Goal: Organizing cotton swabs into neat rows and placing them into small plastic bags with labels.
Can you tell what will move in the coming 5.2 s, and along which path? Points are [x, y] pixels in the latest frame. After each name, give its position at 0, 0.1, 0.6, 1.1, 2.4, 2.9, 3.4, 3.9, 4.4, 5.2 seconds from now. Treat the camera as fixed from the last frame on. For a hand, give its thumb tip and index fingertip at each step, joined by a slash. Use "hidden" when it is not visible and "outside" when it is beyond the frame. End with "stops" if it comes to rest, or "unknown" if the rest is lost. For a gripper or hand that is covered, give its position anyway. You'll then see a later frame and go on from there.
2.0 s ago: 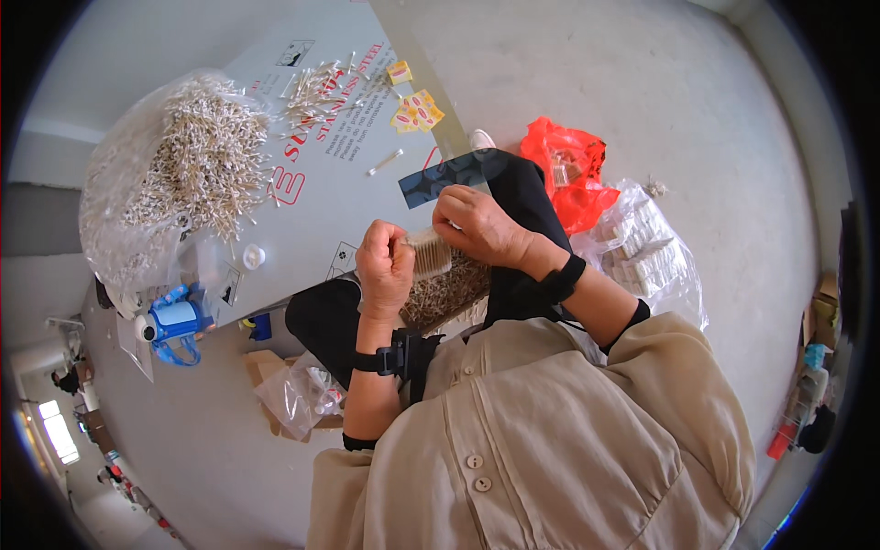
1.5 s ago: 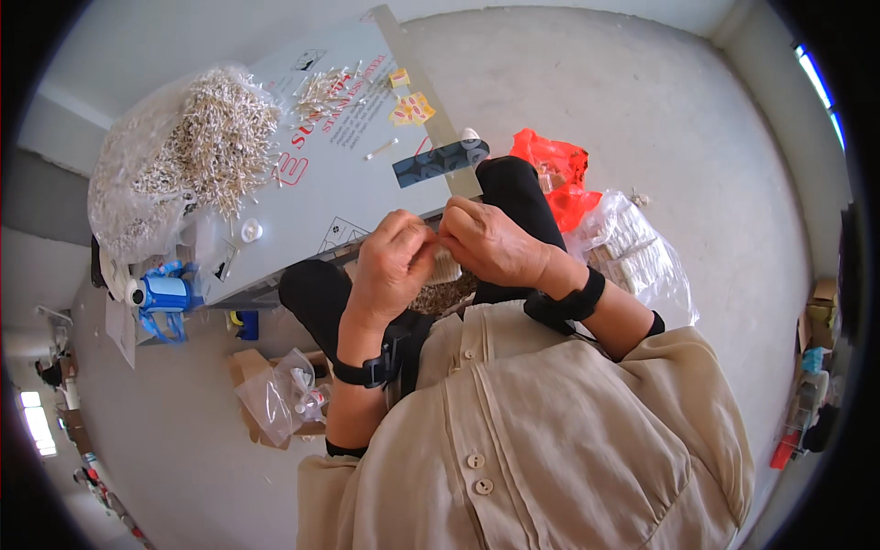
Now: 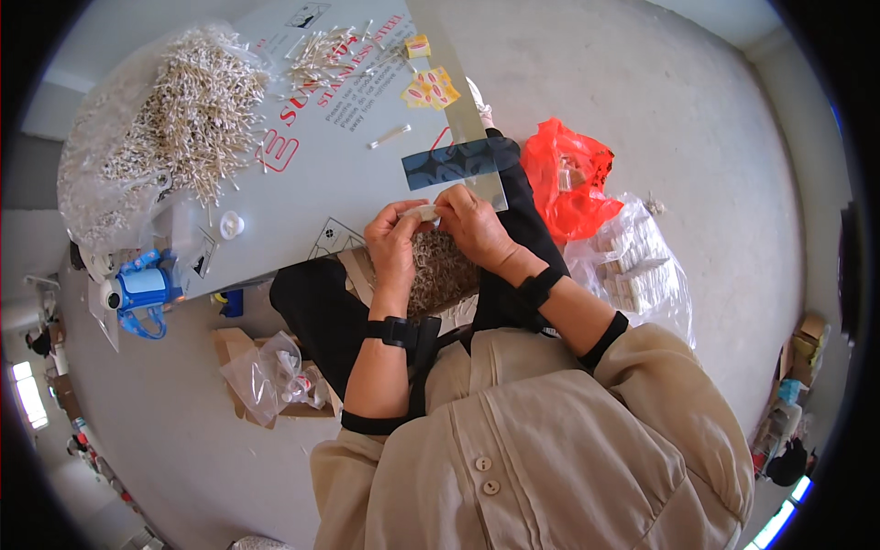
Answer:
small clear plastic bag of cotton swabs: [424, 216] [422, 219] [425, 219] [433, 224] [419, 190] [432, 253] [443, 259] [438, 263] [445, 269] [447, 273]
left hand: [415, 210]/[421, 202] [416, 212]/[422, 203] [423, 220]/[419, 208] [415, 228]/[415, 224] [416, 201]/[402, 185] [473, 266]/[445, 236] [465, 278]/[454, 239] [456, 266]/[457, 240] [486, 284]/[460, 246] [479, 294]/[455, 260]
right hand: [439, 209]/[442, 206] [438, 210]/[441, 206] [439, 211]/[441, 208] [442, 224]/[447, 212] [419, 216]/[424, 202] [439, 261]/[432, 235] [445, 264]/[441, 236] [447, 258]/[440, 233] [453, 265]/[447, 243] [456, 271]/[445, 246]

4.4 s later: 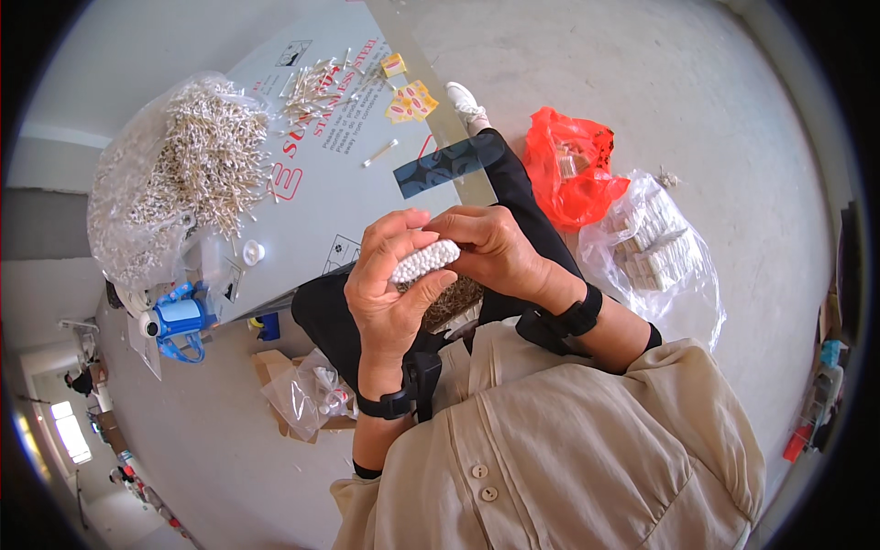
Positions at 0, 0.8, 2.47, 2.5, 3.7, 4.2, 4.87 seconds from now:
right hand: [438, 258]/[426, 239] [440, 263]/[426, 241] [440, 264]/[426, 233] [441, 264]/[426, 233] [443, 270]/[438, 245] [444, 282]/[441, 248] [443, 288]/[437, 245]

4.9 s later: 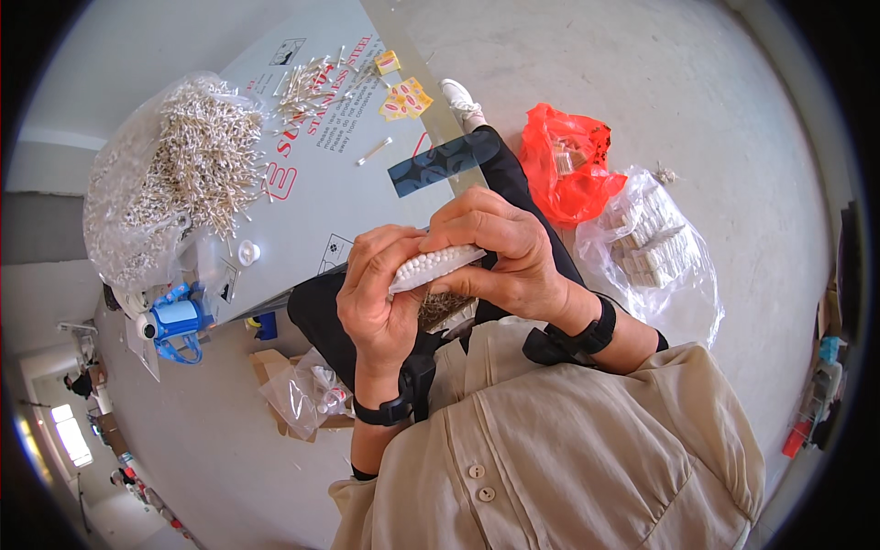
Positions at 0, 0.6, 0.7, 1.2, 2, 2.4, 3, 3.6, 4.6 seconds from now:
small clear plastic bag of cotton swabs: [435, 267] [429, 253] [428, 256] [431, 267] [423, 251] [425, 255] [434, 252] [425, 204] [429, 197]
left hand: [444, 264]/[420, 236] [418, 255]/[412, 228] [417, 257]/[415, 230] [442, 265]/[423, 242] [442, 260]/[411, 240] [441, 260]/[414, 246] [436, 249]/[419, 227] [414, 206]/[416, 194] [417, 198]/[419, 195]
right hand: [436, 290]/[430, 247] [452, 243]/[430, 236] [452, 239]/[432, 234] [449, 247]/[435, 243] [445, 262]/[430, 238] [447, 263]/[437, 242] [456, 253]/[443, 228] [434, 207]/[431, 197] [429, 200]/[432, 196]

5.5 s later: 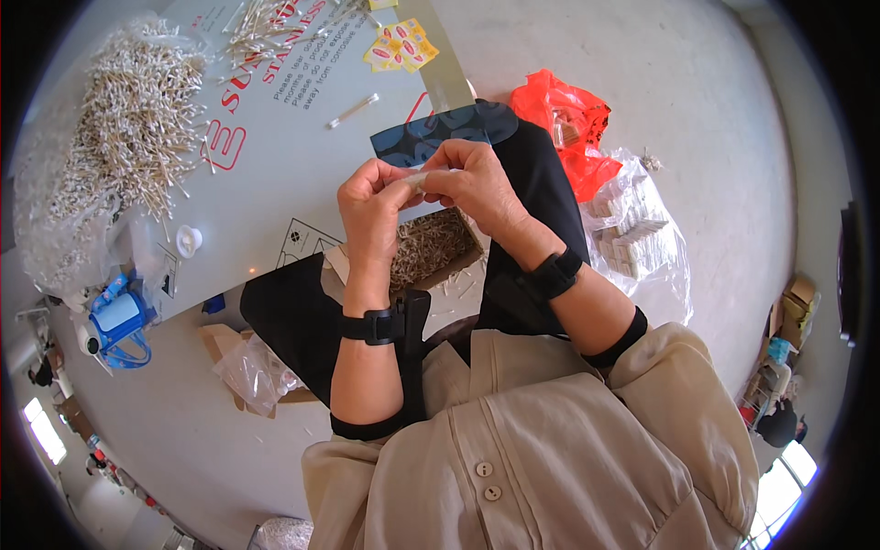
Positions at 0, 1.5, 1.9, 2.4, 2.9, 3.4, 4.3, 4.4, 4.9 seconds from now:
small clear plastic bag of cotton swabs: [421, 181] [420, 194] [418, 194] [412, 207] [416, 223] [415, 226] [393, 226] [395, 225] [408, 221]
left hand: [411, 177]/[410, 178] [407, 194]/[410, 182] [420, 204]/[413, 183] [426, 218]/[410, 197] [415, 204]/[406, 200] [390, 200]/[396, 212] [373, 207]/[398, 203] [372, 207]/[395, 203] [394, 210]/[392, 202]
right hand: [420, 179]/[432, 182] [428, 191]/[421, 183] [430, 203]/[421, 179] [432, 219]/[424, 196] [424, 232]/[432, 228] [431, 197]/[429, 227] [443, 198]/[426, 236] [442, 200]/[428, 241] [425, 243]/[430, 253]

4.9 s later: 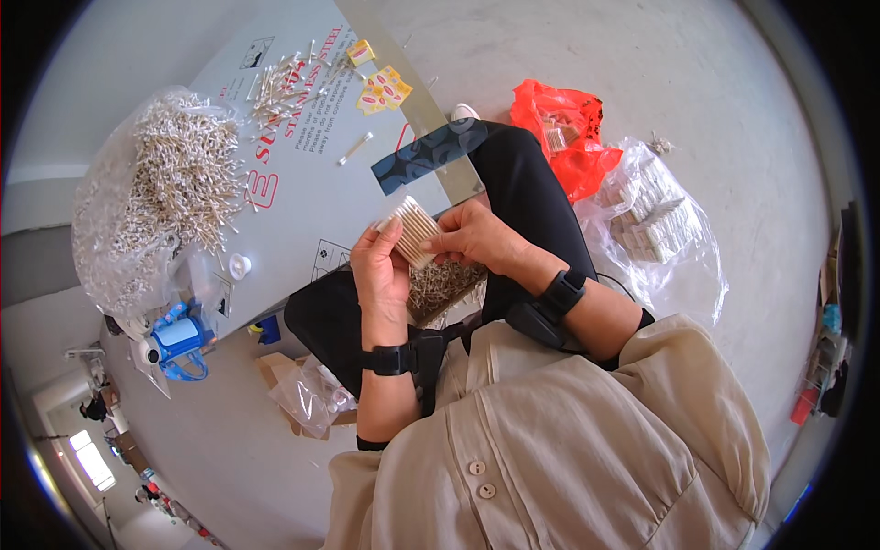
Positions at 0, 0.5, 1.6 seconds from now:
small clear plastic bag of cotton swabs: [414, 231] [414, 222] [559, 123]
left hand: [393, 220]/[393, 215] [414, 220]/[405, 206] [352, 218]/[359, 231]
right hand: [421, 243]/[430, 252] [428, 244]/[430, 232] [591, 137]/[593, 131]

